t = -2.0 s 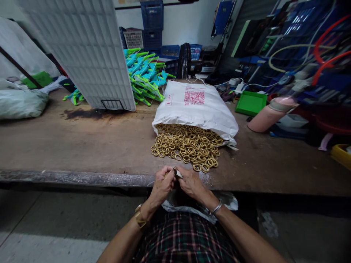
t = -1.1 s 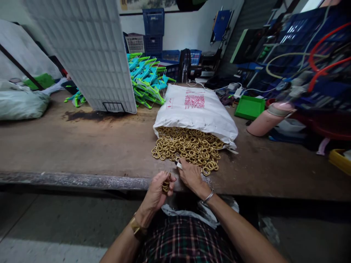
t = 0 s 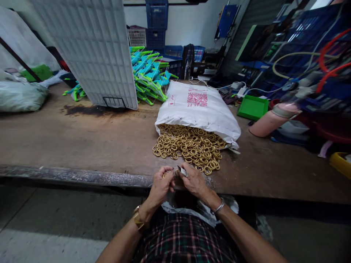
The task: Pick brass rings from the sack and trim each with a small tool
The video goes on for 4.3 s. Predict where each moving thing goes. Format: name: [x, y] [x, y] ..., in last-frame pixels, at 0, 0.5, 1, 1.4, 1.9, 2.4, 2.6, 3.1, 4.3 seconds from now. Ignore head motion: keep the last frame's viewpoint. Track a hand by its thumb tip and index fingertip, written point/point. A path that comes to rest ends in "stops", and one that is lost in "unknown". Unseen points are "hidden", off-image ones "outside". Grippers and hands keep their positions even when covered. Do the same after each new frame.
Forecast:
small white-handled trimming knife: [183, 171] [184, 169] [185, 168] [182, 175] [180, 176] [179, 169] [178, 161] [175, 158] [194, 173]
handful of brass rings: hidden hidden hidden hidden hidden hidden [176, 212] [176, 203] hidden
brass ring: [177, 173] [176, 173] [176, 174] [177, 172] [176, 174] [176, 197] hidden hidden hidden
left hand: [175, 171]/[174, 170] [177, 172]/[177, 177] [176, 172]/[176, 177] [175, 171]/[175, 177] [176, 173]/[174, 180] [188, 192]/[185, 201] [186, 199]/[183, 205] [182, 194]/[181, 193] [183, 185]/[182, 185]
right hand: [182, 172]/[180, 171] [179, 167]/[180, 178] [178, 169]/[179, 175] [180, 175]/[179, 180] [181, 179]/[176, 180] [181, 172]/[177, 169] [178, 164]/[177, 157] [177, 159]/[177, 158] [187, 171]/[184, 172]

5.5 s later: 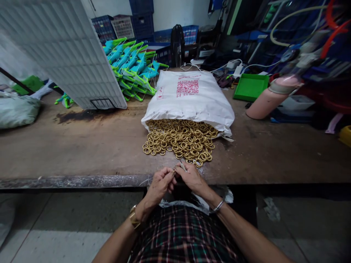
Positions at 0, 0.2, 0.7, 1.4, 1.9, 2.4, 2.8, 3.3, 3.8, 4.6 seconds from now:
small white-handled trimming knife: [183, 166] [182, 166] [183, 168] [176, 174] [174, 174] [166, 158] [167, 160] [175, 165] [176, 166] hidden
brass ring: [175, 172] [174, 172] [174, 172] [171, 173] [169, 174] [158, 176] [151, 180] hidden hidden hidden
left hand: [175, 171]/[175, 177] [175, 172]/[175, 177] [174, 173]/[174, 178] [172, 172]/[171, 176] [170, 173]/[169, 179] [158, 172]/[160, 175] [152, 171]/[154, 173] [162, 169]/[163, 165] [164, 168]/[164, 174] [163, 171]/[166, 176]
right hand: [177, 167]/[177, 174] [177, 167]/[177, 174] [175, 168]/[176, 175] [179, 178]/[175, 177] [178, 176]/[174, 174] [171, 159]/[170, 153] [173, 162]/[170, 159] [167, 166]/[170, 172] [166, 168]/[170, 172] unknown

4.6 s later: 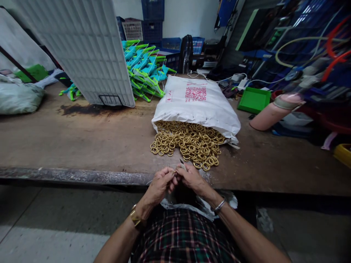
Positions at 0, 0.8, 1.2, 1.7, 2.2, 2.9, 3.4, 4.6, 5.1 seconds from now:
small white-handled trimming knife: hidden [178, 173] [176, 174] [174, 154] [172, 146] [188, 159] [188, 160] [185, 166] [189, 162]
brass ring: [175, 172] [173, 171] [172, 172] [165, 170] hidden hidden hidden hidden hidden
left hand: [175, 171]/[176, 177] [173, 169]/[173, 175] [172, 170]/[171, 177] [163, 167]/[165, 173] [163, 168]/[165, 169] [174, 160]/[173, 160] [179, 158]/[175, 165] [177, 159]/[175, 162] [180, 161]/[178, 164]

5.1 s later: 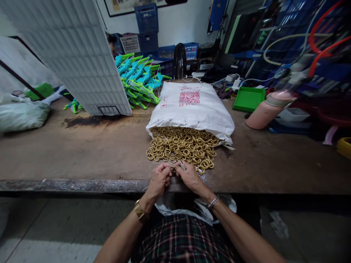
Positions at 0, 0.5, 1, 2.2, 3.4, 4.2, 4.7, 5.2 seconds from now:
small white-handled trimming knife: [183, 166] [180, 165] [177, 172] [175, 173] [172, 173] [175, 168] [179, 168] [182, 168]
brass ring: [173, 169] [173, 170] [173, 170] [171, 173] [167, 173] hidden hidden hidden
brass ring: hidden hidden hidden hidden hidden [165, 172] [169, 170] [172, 172]
left hand: [172, 166]/[172, 169] [173, 168]/[173, 173] [173, 168]/[172, 173] [171, 171]/[170, 175] [168, 172]/[167, 176] [160, 168]/[164, 175] [167, 169]/[166, 172] [171, 172]/[172, 174]
right hand: [176, 165]/[177, 171] [175, 165]/[178, 171] [179, 174]/[176, 173] [179, 177]/[174, 175] [177, 176]/[174, 174] [168, 168]/[170, 178] [171, 169]/[173, 173] [173, 170]/[173, 173]

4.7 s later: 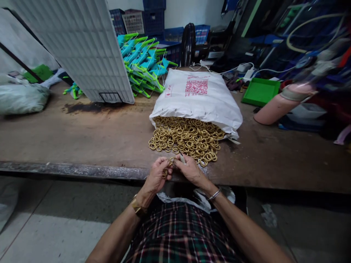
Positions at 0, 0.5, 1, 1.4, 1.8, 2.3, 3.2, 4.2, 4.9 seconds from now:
small white-handled trimming knife: [182, 159] [185, 159] [182, 161] [184, 161] [179, 168] [178, 168] [171, 153] [187, 153] [181, 156]
brass ring: [172, 160] [175, 163] [173, 166] [175, 169] [175, 166] [174, 166] hidden hidden hidden
left hand: [170, 160]/[168, 162] [174, 163]/[174, 164] [175, 166]/[174, 168] [175, 166]/[174, 171] [175, 164]/[173, 169] [174, 165]/[172, 169] [162, 162]/[164, 163] [171, 157]/[169, 156] [174, 161]/[175, 163]
right hand: [174, 160]/[176, 164] [175, 160]/[175, 164] [174, 161]/[175, 166] [177, 161]/[176, 167] [182, 172]/[177, 171] [181, 171]/[176, 170] [178, 155]/[175, 151] [180, 153]/[180, 155] [174, 156]/[177, 162]

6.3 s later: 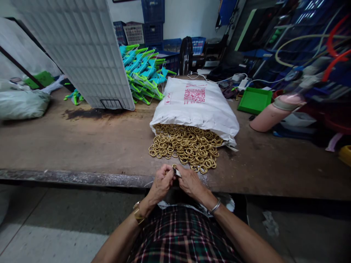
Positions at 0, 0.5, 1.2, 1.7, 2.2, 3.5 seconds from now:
small white-handled trimming knife: [178, 173] [178, 166] [180, 165] [180, 165] [181, 165] [174, 166]
handful of brass rings: hidden [156, 179] [160, 179] [163, 173] hidden hidden
left hand: [175, 169]/[173, 174] [159, 165]/[160, 171] [163, 167]/[162, 170] [172, 168]/[173, 173] [172, 169]/[173, 175] [168, 171]/[168, 179]
right hand: [181, 178]/[176, 174] [177, 167]/[178, 165] [177, 166]/[175, 167] [174, 164]/[176, 170] [174, 165]/[176, 172] [177, 170]/[173, 165]

